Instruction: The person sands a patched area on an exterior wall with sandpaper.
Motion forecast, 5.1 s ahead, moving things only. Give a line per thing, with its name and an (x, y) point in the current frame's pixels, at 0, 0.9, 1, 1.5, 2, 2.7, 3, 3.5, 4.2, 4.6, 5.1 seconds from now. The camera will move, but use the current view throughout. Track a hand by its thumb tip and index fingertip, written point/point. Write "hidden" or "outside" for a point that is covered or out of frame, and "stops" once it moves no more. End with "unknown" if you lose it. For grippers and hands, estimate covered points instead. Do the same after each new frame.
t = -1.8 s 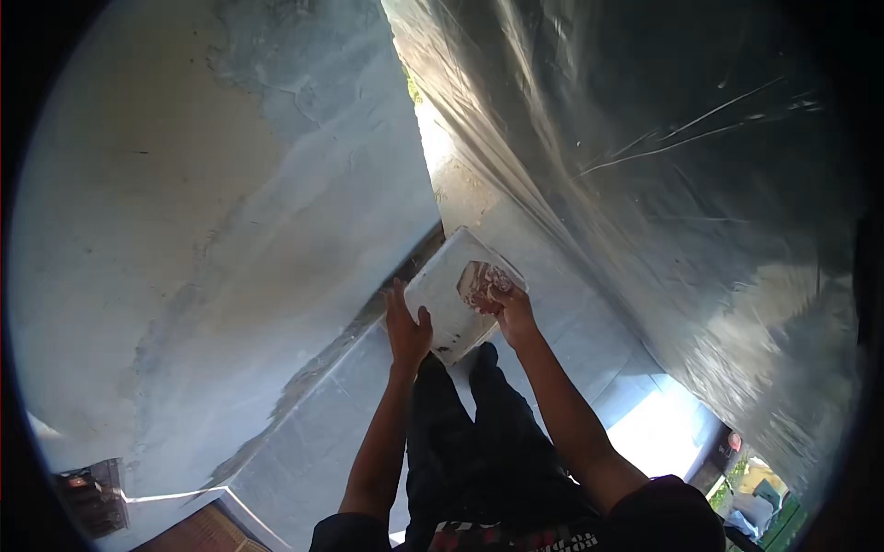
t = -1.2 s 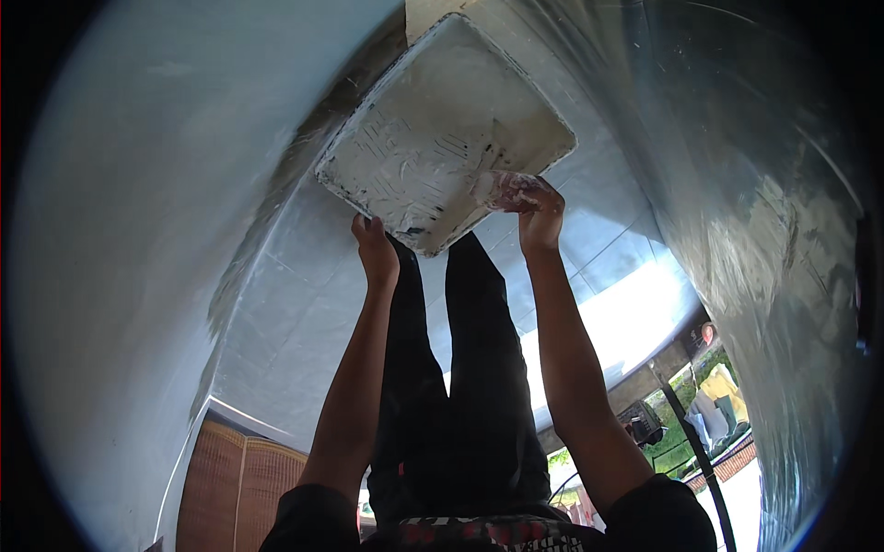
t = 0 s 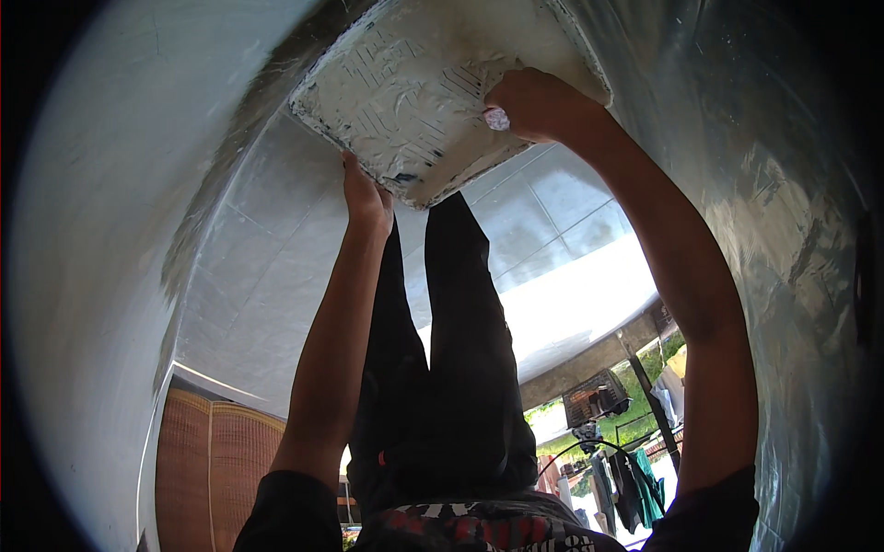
red plastic scraper smeared with putty: (497, 116) (510, 75) (512, 85) (493, 90) (436, 86) (438, 139) (421, 140) (403, 168) (409, 163) (465, 88) (456, 158)
left hand: (347, 147)/(370, 134) (347, 146)/(366, 132) (348, 147)/(368, 132) (339, 150)/(360, 133) (333, 152)/(362, 136) (327, 157)/(365, 142) (327, 157)/(368, 146) (324, 159)/(372, 147) (326, 154)/(370, 143) (334, 150)/(366, 139) (340, 145)/(365, 139)
right hand: (520, 120)/(495, 114) (522, 82)/(514, 63) (519, 101)/(511, 81) (490, 113)/(485, 83) (441, 120)/(430, 90) (439, 161)/(443, 128) (427, 157)/(423, 131) (402, 188)/(397, 165) (417, 180)/(398, 165) (478, 114)/(465, 83) (451, 168)/(455, 144)

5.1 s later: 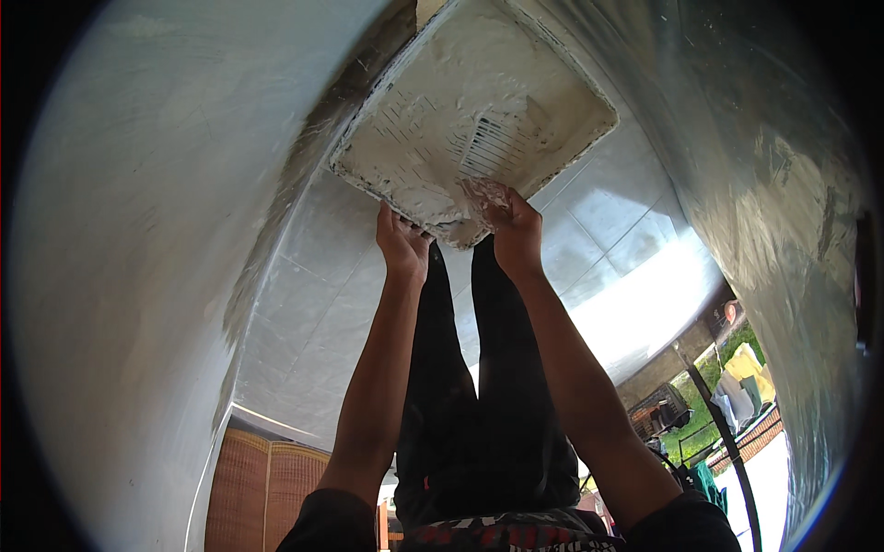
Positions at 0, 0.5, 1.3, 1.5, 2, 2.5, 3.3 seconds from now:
red plastic scraper smeared with putty: (486, 199) (518, 191) hidden hidden hidden hidden hidden
left hand: (379, 199)/(402, 189) (372, 196)/(359, 192) unknown
right hand: (484, 209)/(483, 185) (519, 195)/(510, 171) unknown

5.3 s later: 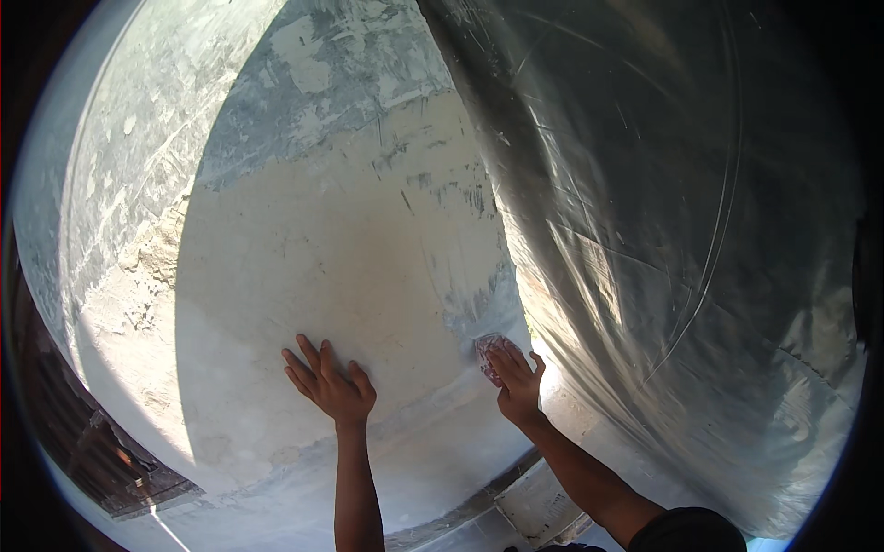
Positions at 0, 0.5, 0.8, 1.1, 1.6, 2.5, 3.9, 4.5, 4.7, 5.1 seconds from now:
red plastic scraper smeared with putty: (496, 357) (493, 370) (504, 254) (497, 269) (472, 259) (468, 296) (474, 258) (453, 269) (438, 282) (472, 293)
right hand: (504, 369)/(489, 343) (498, 388)/(481, 367) (511, 287)/(502, 251) (501, 294)/(489, 263) (481, 285)/(466, 254) (469, 324)/(474, 285) (483, 286)/(475, 251) (464, 298)/(446, 265) (445, 304)/(425, 278) (475, 321)/(463, 289)

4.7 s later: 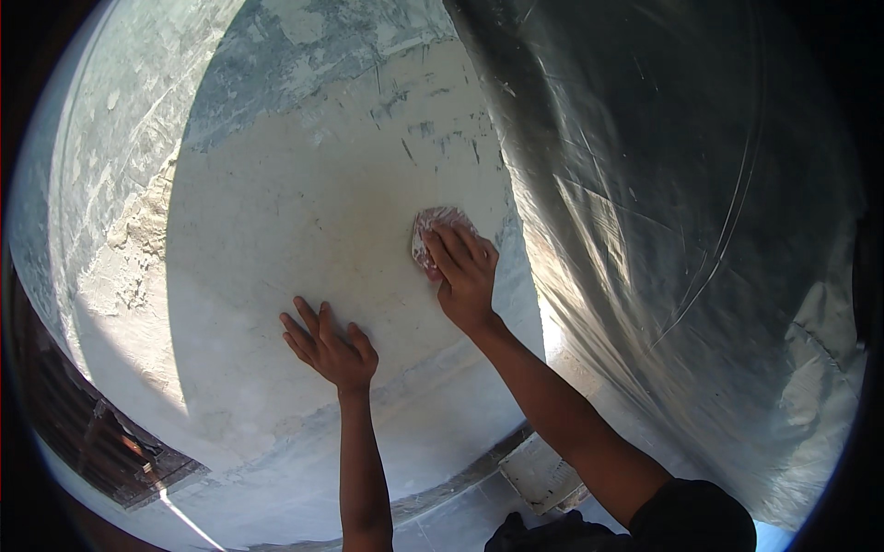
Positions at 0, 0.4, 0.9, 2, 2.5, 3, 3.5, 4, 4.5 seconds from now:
red plastic scraper smeared with putty: (441, 240) (477, 251) (465, 337) (476, 356) (487, 258) (470, 329) (488, 284) (519, 358) (578, 434)
left hand: (348, 323)/(320, 304) (345, 327)/(318, 307) (346, 324)/(321, 305) (348, 324)/(323, 305) (349, 325)/(324, 305) (350, 327)/(325, 306) (359, 331)/(339, 308) (399, 363)/(376, 338) (513, 466)/(494, 444)
right hand: (447, 263)/(427, 236) (480, 280)/(467, 246) (476, 359)/(462, 335) (479, 375)/(467, 356) (482, 279)/(485, 249) (471, 349)/(475, 322) (474, 299)/(490, 274) (518, 363)/(516, 350) (578, 433)/(578, 424)

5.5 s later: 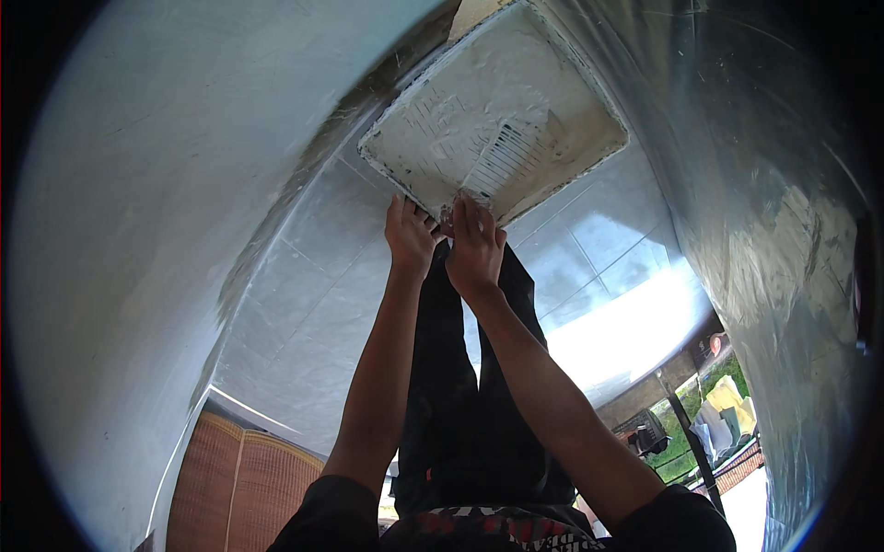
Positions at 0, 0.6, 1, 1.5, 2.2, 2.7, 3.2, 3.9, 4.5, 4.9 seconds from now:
red plastic scraper smeared with putty: (459, 214) (446, 198) (456, 150) (508, 127) (445, 230) (536, 135) (537, 117) (510, 178) (533, 176) (572, 185)
left hand: (392, 194)/(420, 187) (389, 194)/(419, 187) (389, 192)/(427, 187) (387, 191)/(422, 185) (384, 194)/(424, 189) (388, 193)/(425, 188) (388, 190)/(421, 187) (389, 189)/(413, 186) (391, 179)/(376, 161) (428, 189)/(377, 132)
right hand: (459, 234)/(461, 202) (452, 214)/(443, 187) (461, 168)/(454, 141) (507, 152)/(502, 121) (451, 248)/(443, 224) (530, 156)/(531, 129) (541, 136)/(536, 110) (507, 183)/(505, 158) (528, 176)/(527, 157) (575, 192)/(567, 157)

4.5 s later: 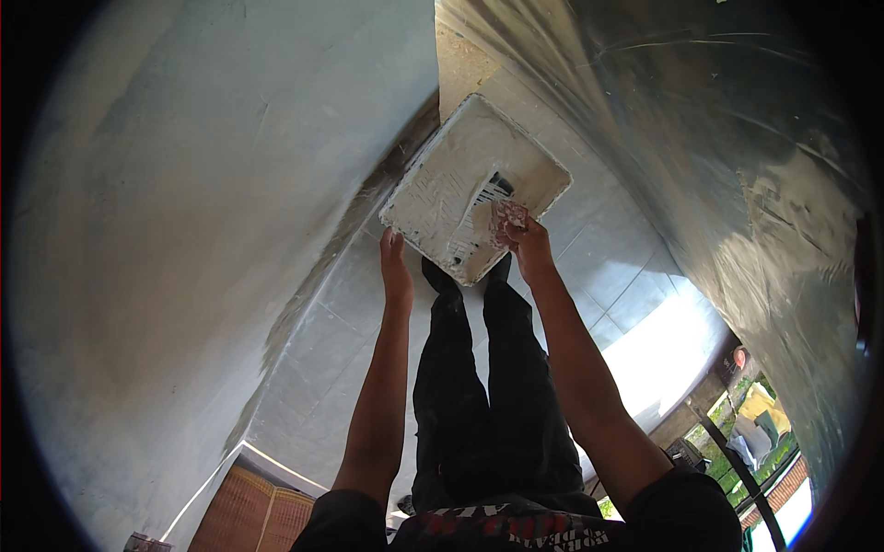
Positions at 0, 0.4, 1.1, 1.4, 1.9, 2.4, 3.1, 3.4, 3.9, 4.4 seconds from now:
red plastic scraper smeared with putty: (507, 224) (524, 221) hidden hidden hidden hidden hidden hidden (147, 33) (154, 83)
left hand: (402, 238)/(391, 227) (417, 232)/(385, 201) unknown
right hand: (502, 225)/(501, 210) (525, 224)/(518, 202) unknown

